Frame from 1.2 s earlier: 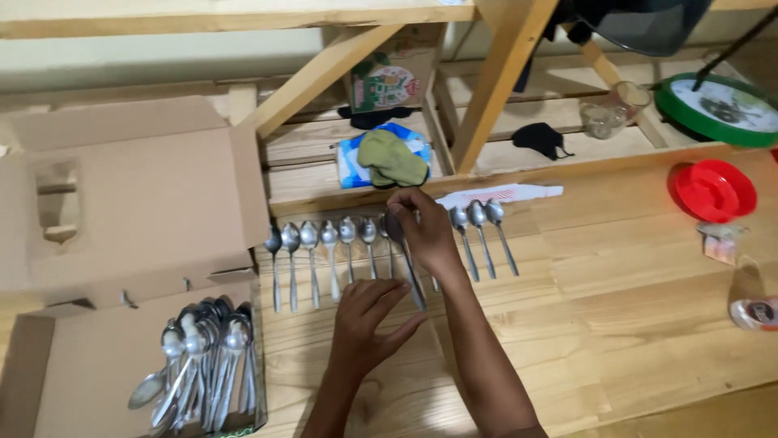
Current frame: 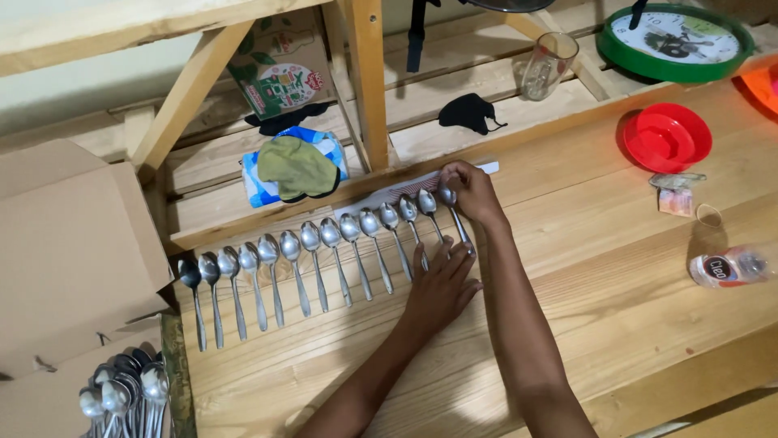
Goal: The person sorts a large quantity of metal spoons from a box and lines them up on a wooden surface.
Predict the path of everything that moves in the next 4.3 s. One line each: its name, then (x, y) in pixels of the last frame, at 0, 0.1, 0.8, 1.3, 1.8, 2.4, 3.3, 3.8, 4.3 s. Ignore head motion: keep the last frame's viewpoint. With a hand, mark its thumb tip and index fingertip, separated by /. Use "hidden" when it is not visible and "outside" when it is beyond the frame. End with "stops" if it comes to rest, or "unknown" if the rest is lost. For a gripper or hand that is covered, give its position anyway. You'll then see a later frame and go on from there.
left hand: (480, 287)/(470, 254) (480, 287)/(470, 256) (479, 285)/(469, 257) (448, 290)/(442, 265) (259, 303)/(250, 286) (220, 312)/(211, 301) (117, 380)/(113, 368) (87, 425)/(83, 416) (94, 421)/(84, 412)
right hand: (449, 180)/(443, 177) (448, 182)/(441, 177) (444, 184)/(441, 181) (439, 181)/(431, 174) (307, 248)/(305, 240) (221, 280)/(223, 273) (148, 330)/(150, 321) (136, 377)/(128, 362) (158, 377)/(146, 366)

